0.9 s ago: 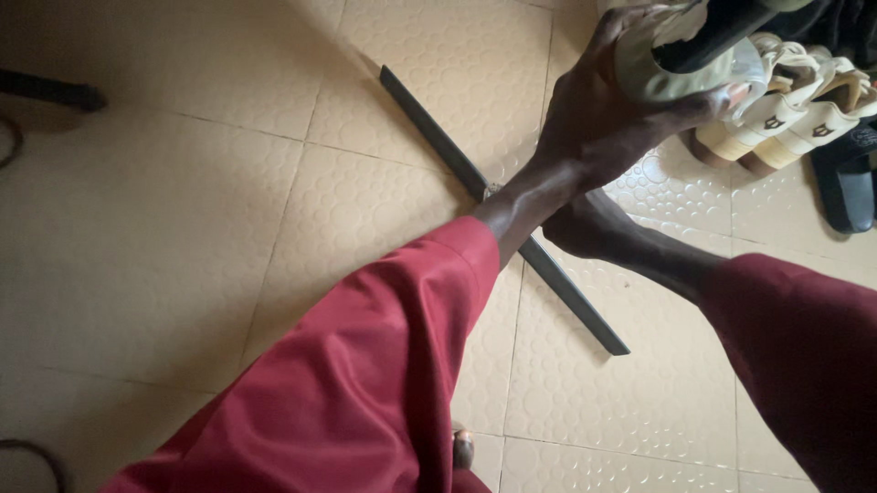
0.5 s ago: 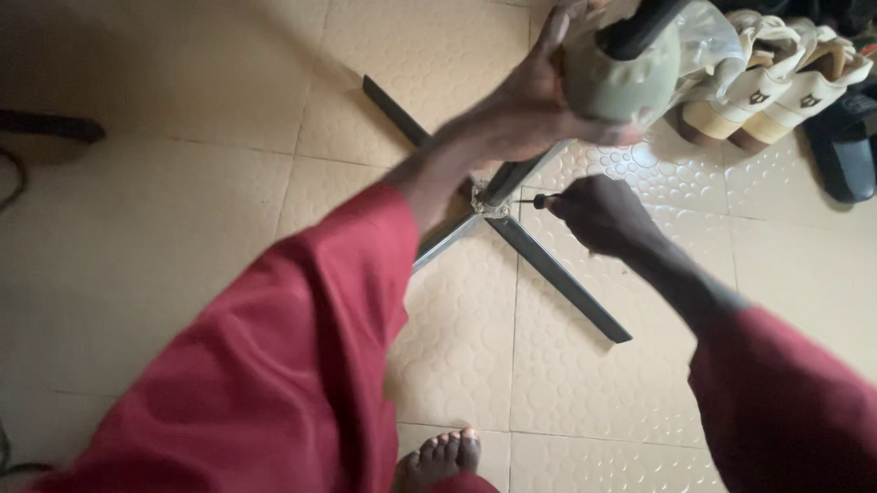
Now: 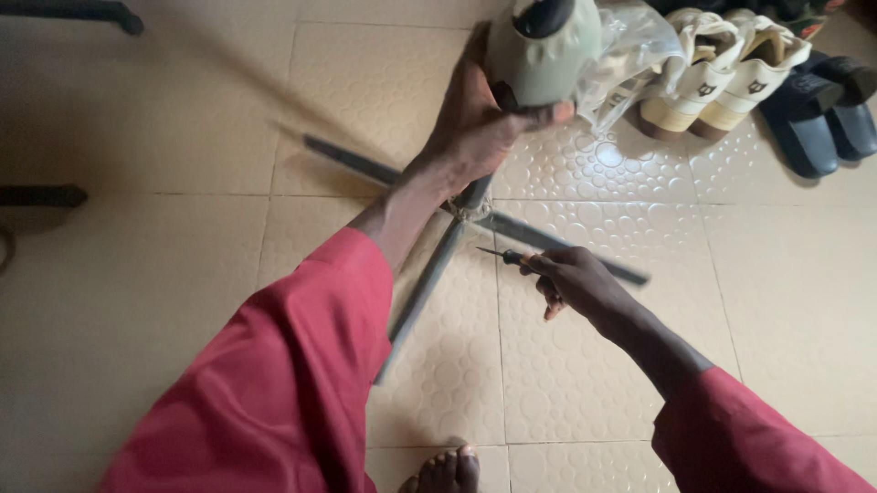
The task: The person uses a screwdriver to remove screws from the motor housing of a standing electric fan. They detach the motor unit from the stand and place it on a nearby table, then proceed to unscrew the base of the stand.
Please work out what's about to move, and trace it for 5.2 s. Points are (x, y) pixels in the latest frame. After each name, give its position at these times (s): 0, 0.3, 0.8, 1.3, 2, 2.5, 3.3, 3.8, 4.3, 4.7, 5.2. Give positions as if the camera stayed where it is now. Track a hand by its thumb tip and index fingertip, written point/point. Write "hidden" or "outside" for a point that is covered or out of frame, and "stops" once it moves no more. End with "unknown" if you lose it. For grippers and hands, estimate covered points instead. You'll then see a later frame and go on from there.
fan stand with black cross base: (471, 207) (487, 209) (488, 214) (469, 200) (471, 208) (472, 211) (467, 219) (466, 220) (468, 218) (470, 210) (468, 209)
small screwdriver: (515, 257) (529, 241) (509, 200) (495, 198) (493, 199) (495, 202) (490, 207) (488, 210) (501, 210) (495, 200) (494, 209)
left hand: (569, 122)/(530, 18) (573, 87)/(507, 28) (578, 95)/(512, 49) (570, 101)/(519, 40) (573, 112)/(518, 46) (577, 111)/(523, 50) (576, 113)/(518, 55) (573, 118)/(514, 52) (574, 112)/(521, 54) (572, 110)/(521, 45) (567, 109)/(520, 52)
right hand: (532, 254)/(525, 277) (535, 243)/(539, 246) (518, 202)/(515, 203) (503, 198)/(515, 205) (505, 193)/(501, 194) (501, 199)/(499, 194) (488, 197)/(489, 188) (491, 207)/(488, 202) (503, 209)/(509, 199) (498, 197)/(501, 205) (505, 213)/(505, 201)

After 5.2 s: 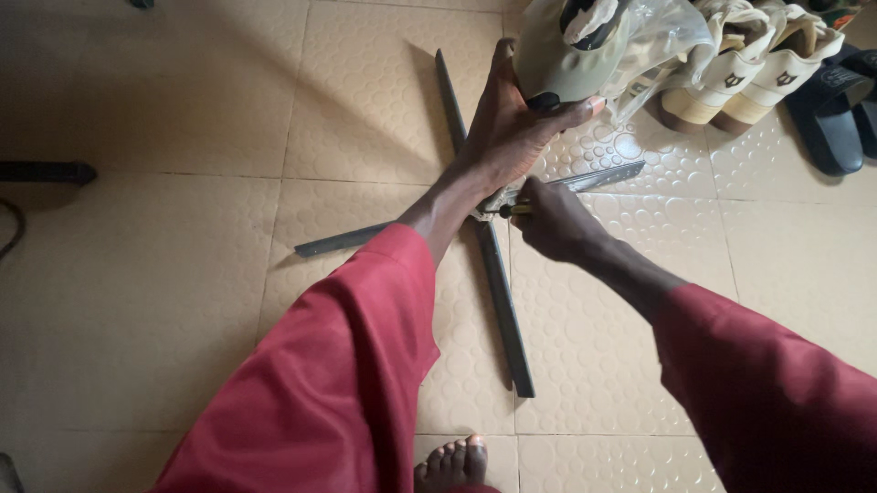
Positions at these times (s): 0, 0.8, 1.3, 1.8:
right hand: (521, 216)/(522, 204) (513, 202)/(521, 186) (524, 207)/(519, 198) (522, 186)/(527, 204)

